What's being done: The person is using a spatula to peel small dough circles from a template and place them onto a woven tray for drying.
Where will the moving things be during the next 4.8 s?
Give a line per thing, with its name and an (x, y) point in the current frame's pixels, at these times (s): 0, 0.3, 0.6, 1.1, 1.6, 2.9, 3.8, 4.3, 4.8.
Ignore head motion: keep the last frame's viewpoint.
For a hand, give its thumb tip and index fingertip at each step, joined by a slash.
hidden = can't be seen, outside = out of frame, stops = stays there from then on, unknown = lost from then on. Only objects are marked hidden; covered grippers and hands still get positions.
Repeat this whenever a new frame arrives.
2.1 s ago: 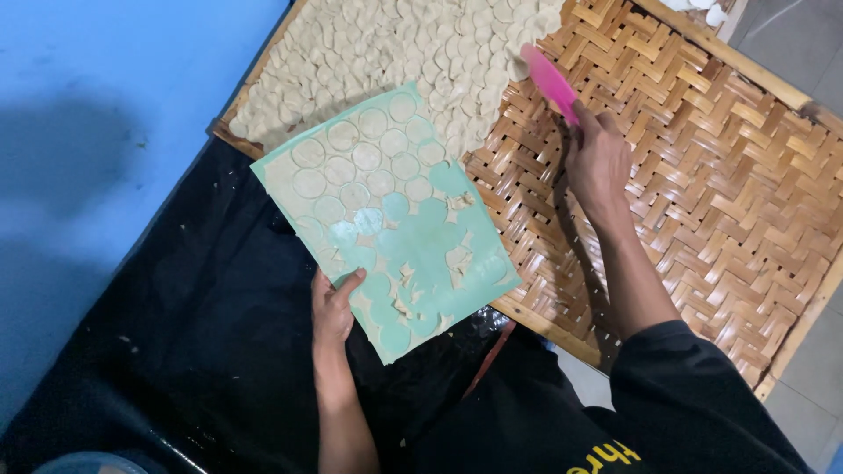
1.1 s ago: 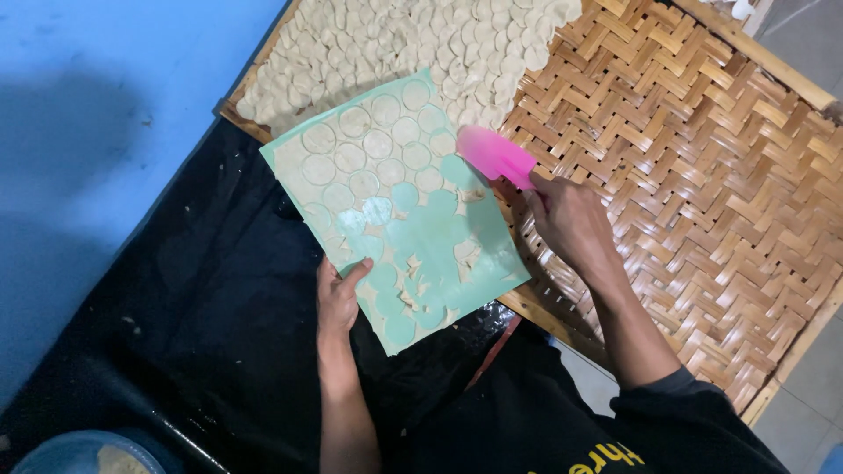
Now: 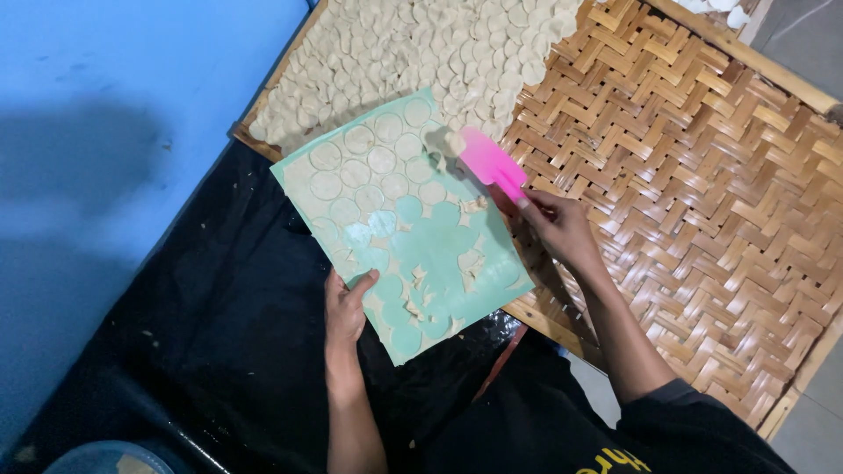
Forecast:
pink spatula: (493, 163) (539, 132) (559, 115) (571, 102) (487, 193) (478, 197) (583, 89) (595, 83) (505, 143)
small dough circle: (454, 142) (508, 102) (524, 90) stops
small dough circle: (432, 192) (431, 195) (434, 196) (431, 195) (432, 194) (439, 184) (551, 61) (560, 58) (560, 58)
right hand: (520, 204)/(517, 196) (555, 176)/(549, 167) (573, 154)/(582, 144) (584, 160)/(594, 136) (525, 226)/(526, 209) (513, 229)/(511, 215) (592, 129)/(603, 118) (603, 135)/(611, 109) (543, 185)/(546, 166)

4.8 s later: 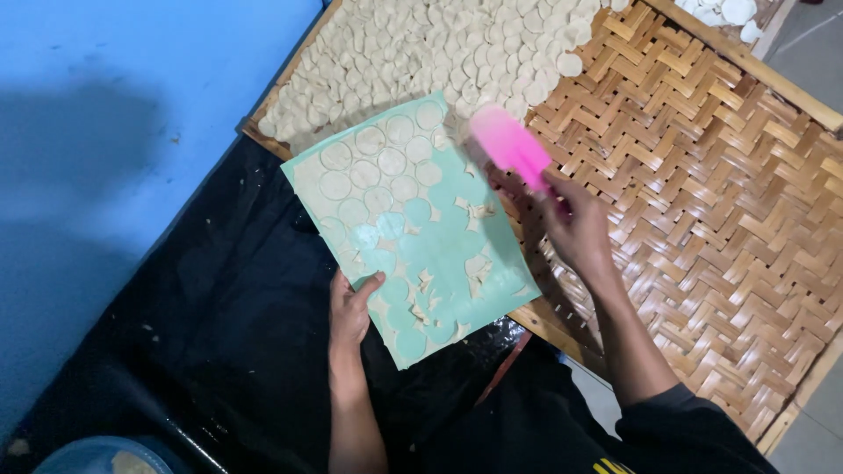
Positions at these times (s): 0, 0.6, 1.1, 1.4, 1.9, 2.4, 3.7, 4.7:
pink spatula: (514, 147) (470, 185) (491, 175) (576, 116) (598, 105) (481, 171) (447, 193) (477, 193)
small dough circle: (428, 172) (428, 173) (451, 155) (557, 81) (565, 77) stops
small dough circle: (403, 188) (402, 188) (403, 187) (401, 188) (402, 188) (407, 188) (406, 185) (430, 176)
right hand: (550, 190)/(554, 171) (503, 218)/(502, 199) (522, 221)/(517, 207) (584, 166)/(593, 152) (607, 154)/(615, 133) (517, 212)/(517, 192) (486, 228)/(482, 211) (506, 232)/(505, 226)

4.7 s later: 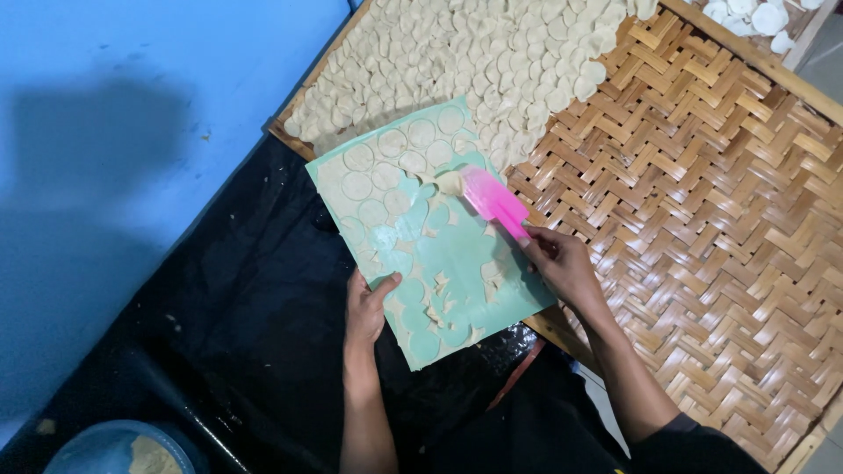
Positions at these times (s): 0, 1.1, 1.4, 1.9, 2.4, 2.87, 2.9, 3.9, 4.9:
green template sheet: (431, 233) (432, 234) (431, 234) (430, 232) (431, 232) (429, 233) (429, 233) (447, 241) (444, 236)
pink spatula: (495, 201) (489, 194) (463, 220) (520, 190) (506, 194) (640, 104) (642, 100) (631, 126) (537, 202)
small dough circle: (449, 183) (462, 178) (466, 176) (466, 176) (465, 173) (615, 71) (617, 66) (595, 78) hidden
small dough circle: (439, 153) (441, 153) (441, 152) (440, 152) (440, 152) (442, 153) (442, 153) (463, 159) (467, 158)
small dough circle: (412, 162) (415, 164) (413, 163) (413, 164) (414, 163) (414, 163) (414, 164) (435, 167) (437, 165)
small dough circle: (450, 120) (453, 120) (452, 119) (451, 119) (452, 119) (454, 120) (454, 119) (479, 128) (484, 127)
small dough circle: (421, 133) (424, 132) (423, 131) (422, 131) (423, 132) (423, 133) (424, 132) (447, 138) (452, 135)
right hand: (523, 242)/(522, 235) (518, 237)/(518, 217) (506, 266)/(499, 238) (544, 241)/(546, 216) (538, 236)/(536, 223) (640, 160)/(648, 147) (646, 153)/(656, 140) (638, 181)/(651, 155) (564, 253)/(568, 229)

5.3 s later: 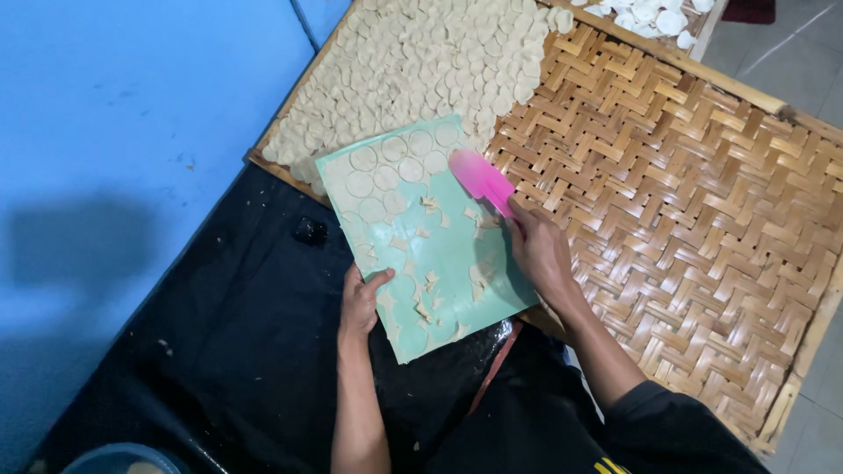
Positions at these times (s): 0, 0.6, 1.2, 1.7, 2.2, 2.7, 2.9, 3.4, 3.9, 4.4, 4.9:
pink spatula: (483, 182) (478, 179) (481, 174) (481, 176) (475, 174) (482, 175) (492, 172) (513, 169) (592, 56) (597, 44) (472, 164)
small dough circle: (435, 162) (432, 160) (434, 162) (434, 165) (437, 161) (446, 156) (458, 150) (470, 149) (566, 26) stops
right hand: (510, 221)/(510, 198) (504, 219)/(503, 198) (509, 214)/(508, 193) (510, 216)/(509, 194) (504, 215)/(505, 197) (512, 219)/(509, 201) (521, 218)/(516, 202) (542, 217)/(539, 201) (600, 100)/(609, 86) (610, 91)/(615, 67) (511, 201)/(509, 179)

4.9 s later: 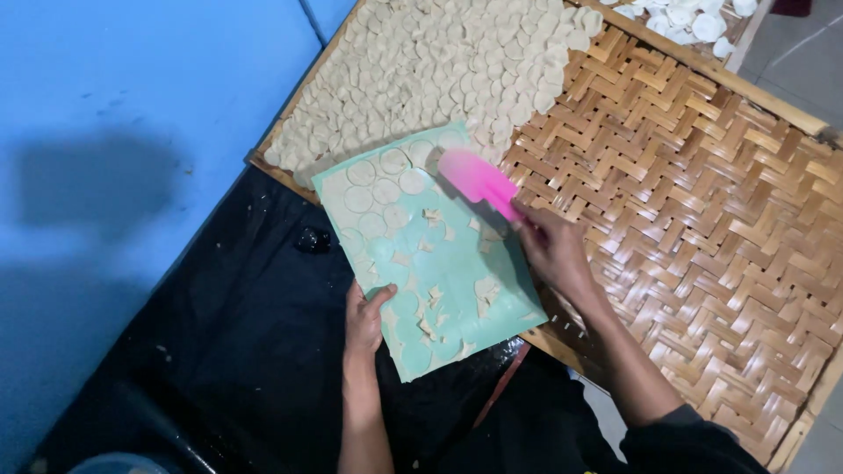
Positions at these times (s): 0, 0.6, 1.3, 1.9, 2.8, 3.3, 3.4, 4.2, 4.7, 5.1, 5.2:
green template sheet: (429, 250) (430, 251) (427, 250) (428, 247) (407, 246) (408, 243) (409, 244) (414, 250) (420, 252) (416, 255) (421, 249)
pink spatula: (481, 182) (455, 192) (482, 178) (609, 67) (486, 182) (454, 186) (454, 175) (464, 153) (458, 151) (477, 140) (522, 124)
small dough circle: (412, 182) (411, 183) (442, 161) (583, 37) hidden hidden hidden hidden hidden hidden hidden
small dough circle: (450, 141) (449, 145) (451, 142) (452, 138) (417, 140) (408, 141) (410, 139) (414, 144) (421, 138) (440, 121) (494, 96)
small dough circle: (421, 153) (421, 153) (418, 154) (422, 150) (393, 151) (385, 152) (386, 152) (389, 155) (390, 156) (394, 155) (398, 153)
left hand: (394, 287)/(386, 261) (394, 289)/(387, 263) (392, 289)/(382, 261) (398, 287)/(387, 259) (381, 289)/(365, 261) (380, 287)/(364, 260) (380, 289)/(365, 260) (384, 291)/(368, 262) stops
right hand: (520, 222)/(518, 199) (489, 229)/(486, 210) (515, 224)/(512, 205) (617, 115)/(628, 100) (527, 227)/(527, 202) (497, 223)/(493, 198) (496, 218)/(494, 191) (499, 192)/(496, 169) (494, 188)/(491, 166) (510, 188)/(509, 166) (542, 176)/(544, 155)

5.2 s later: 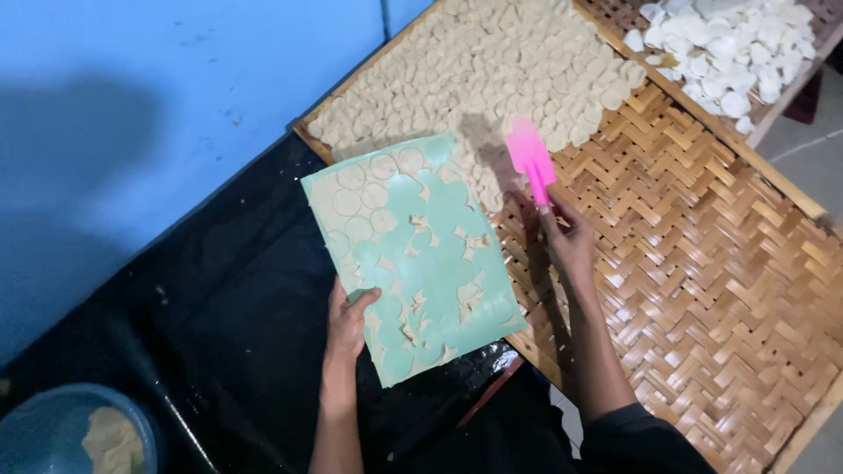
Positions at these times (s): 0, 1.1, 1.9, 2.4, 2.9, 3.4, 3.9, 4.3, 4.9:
green template sheet: (414, 257) (431, 260) (441, 263) (444, 265) (445, 264) (444, 265) (443, 263) stops
pink spatula: (531, 158) (577, 155) (494, 189) (490, 193) (483, 191) (507, 186) (517, 196) (509, 199) (499, 212)
small dough circle: (410, 161) (439, 166) (445, 170) (448, 170) (449, 170) (479, 156) (488, 171) (480, 173) (465, 187)
left hand: (379, 292)/(366, 260) (394, 291)/(385, 260) (403, 293)/(393, 262) (403, 293)/(394, 261) (403, 295)/(392, 261) (402, 294)/(392, 260) (401, 293)/(392, 260) (403, 293)/(393, 259) (386, 275)/(357, 250)
right hand: (541, 210)/(546, 191) (591, 210)/(596, 187) (519, 240)/(517, 213) (515, 244)/(517, 219) (504, 237)/(505, 216) (524, 242)/(524, 221) (537, 255)/(536, 236) (531, 253)/(530, 235) (530, 262)/(522, 244)

